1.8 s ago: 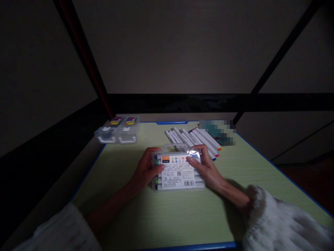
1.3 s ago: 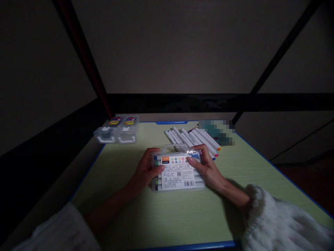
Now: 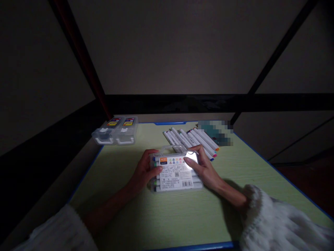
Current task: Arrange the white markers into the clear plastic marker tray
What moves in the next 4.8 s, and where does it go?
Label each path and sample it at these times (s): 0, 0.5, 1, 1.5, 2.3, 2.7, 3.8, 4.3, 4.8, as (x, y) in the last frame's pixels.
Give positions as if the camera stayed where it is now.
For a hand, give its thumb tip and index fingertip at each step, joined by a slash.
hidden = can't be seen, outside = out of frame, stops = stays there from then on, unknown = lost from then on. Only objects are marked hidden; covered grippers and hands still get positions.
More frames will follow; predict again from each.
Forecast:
clear case filled with markers: (176, 172) (176, 171) (175, 170) (173, 170) (163, 166) (161, 168) (151, 172) (125, 171) (108, 168)
left hand: (164, 168)/(158, 154) (163, 168)/(157, 156) (163, 167)/(158, 154) (160, 165)/(155, 150) (150, 155)/(148, 150) (146, 157)/(146, 148) (163, 179)/(163, 164) (151, 182)/(138, 163) (129, 171)/(124, 158)
right hand: (187, 158)/(190, 153) (186, 158)/(189, 153) (185, 158)/(187, 153) (184, 159)/(186, 150) (176, 186)/(181, 153) (174, 191)/(177, 156) (174, 189)/(174, 160) (176, 186)/(173, 162) (177, 185)/(173, 163)

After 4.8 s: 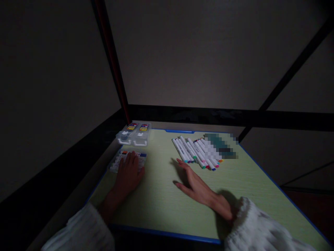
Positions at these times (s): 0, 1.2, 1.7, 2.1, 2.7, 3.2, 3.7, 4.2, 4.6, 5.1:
clear case filled with markers: (127, 162) (122, 159) stops
empty clear plastic case with yellow label: (142, 133) (142, 133) (142, 133) (142, 133) (142, 133) (142, 133) (146, 133) (149, 133) (153, 134) (159, 138)
left hand: (142, 168)/(139, 157) (138, 163)/(133, 153) (136, 162)/(132, 152) (137, 162)/(132, 152) (143, 151)/(134, 137) (148, 141)/(142, 130) (149, 144)/(147, 134) (150, 144)/(149, 134) (154, 146)/(154, 136) (160, 152)/(162, 140)
right hand: (179, 184)/(178, 166) (180, 184)/(176, 168) (180, 184)/(176, 168) (180, 184)/(175, 169) (180, 185)/(174, 168) (179, 185)/(174, 169) stops

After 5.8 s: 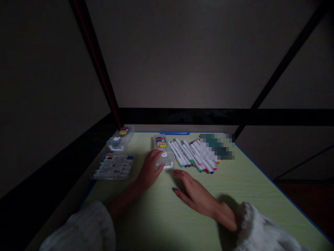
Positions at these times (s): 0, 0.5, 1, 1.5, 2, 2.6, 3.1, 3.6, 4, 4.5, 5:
empty clear plastic case with yellow label: (163, 151) (167, 156) (169, 161) stops
left hand: (163, 163)/(165, 153) (168, 170)/(169, 160) (171, 177)/(172, 167) (172, 177)/(175, 164) (172, 176)/(175, 165) (174, 171)/(177, 167) (173, 170)/(174, 173) (173, 167)/(174, 171) (174, 160)/(179, 163) (165, 160)/(171, 158) (162, 166)/(170, 158)
right hand: (179, 191)/(172, 177) (182, 183)/(180, 177) (183, 183)/(177, 175) (182, 183)/(174, 174) (182, 182)/(172, 172) (182, 181)/(172, 171) (183, 180)/(172, 171) (182, 181)/(172, 172) (182, 181)/(173, 172) (182, 180)/(173, 170) (182, 180)/(175, 166)

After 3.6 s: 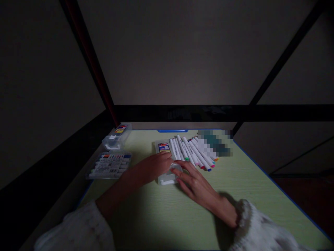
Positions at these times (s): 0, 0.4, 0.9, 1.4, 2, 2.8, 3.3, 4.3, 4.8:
left hand: (171, 165)/(171, 169) (172, 158)/(177, 161) (162, 159)/(169, 156) (160, 165)/(168, 156) (160, 164)/(168, 157) (160, 164)/(168, 157) (162, 171)/(169, 158) (160, 168)/(164, 158) (158, 162)/(161, 154)
right hand: (180, 179)/(170, 171) (180, 179)/(171, 171) (180, 179)/(171, 168) (180, 178)/(173, 164) (180, 178)/(174, 166) (177, 187)/(174, 177) (178, 186)/(176, 177) (178, 189)/(177, 182) (176, 199)/(178, 196)

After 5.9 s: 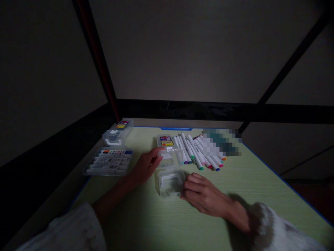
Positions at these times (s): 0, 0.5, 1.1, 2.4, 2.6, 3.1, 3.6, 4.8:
empty clear plastic case with yellow label: (168, 160) (168, 161) (167, 157) (162, 146) (161, 145) stops
left hand: (161, 158)/(164, 151) (161, 158)/(164, 151) (160, 158)/(161, 147) (168, 172)/(166, 174) (168, 171)/(166, 173) (166, 167)/(165, 168) stops
right hand: (182, 196)/(187, 201) (183, 196)/(186, 201) (182, 189)/(184, 194) (179, 187)/(172, 171) (178, 186)/(172, 169) (176, 184)/(170, 165) (182, 173)/(180, 156) (180, 173)/(178, 159)

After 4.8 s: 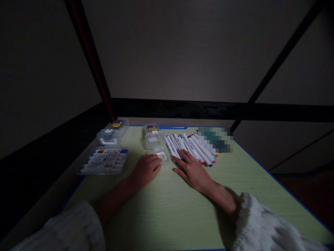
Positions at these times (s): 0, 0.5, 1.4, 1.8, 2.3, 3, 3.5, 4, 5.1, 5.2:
left hand: (160, 165)/(161, 166) (160, 165)/(160, 166) (162, 167)/(162, 169) (162, 167)/(162, 168) (163, 168)/(164, 165) (165, 169)/(167, 165) (166, 171)/(168, 168) (165, 171)/(168, 169) (164, 170)/(170, 157) (163, 169)/(167, 154)
right hand: (175, 170)/(173, 157) (175, 170)/(173, 157) (176, 171)/(173, 158) (176, 171)/(172, 161) (176, 172)/(172, 165) (180, 170)/(176, 169) (181, 170)/(176, 167) (177, 171)/(175, 173) (177, 171)/(173, 169) (177, 171)/(173, 170)

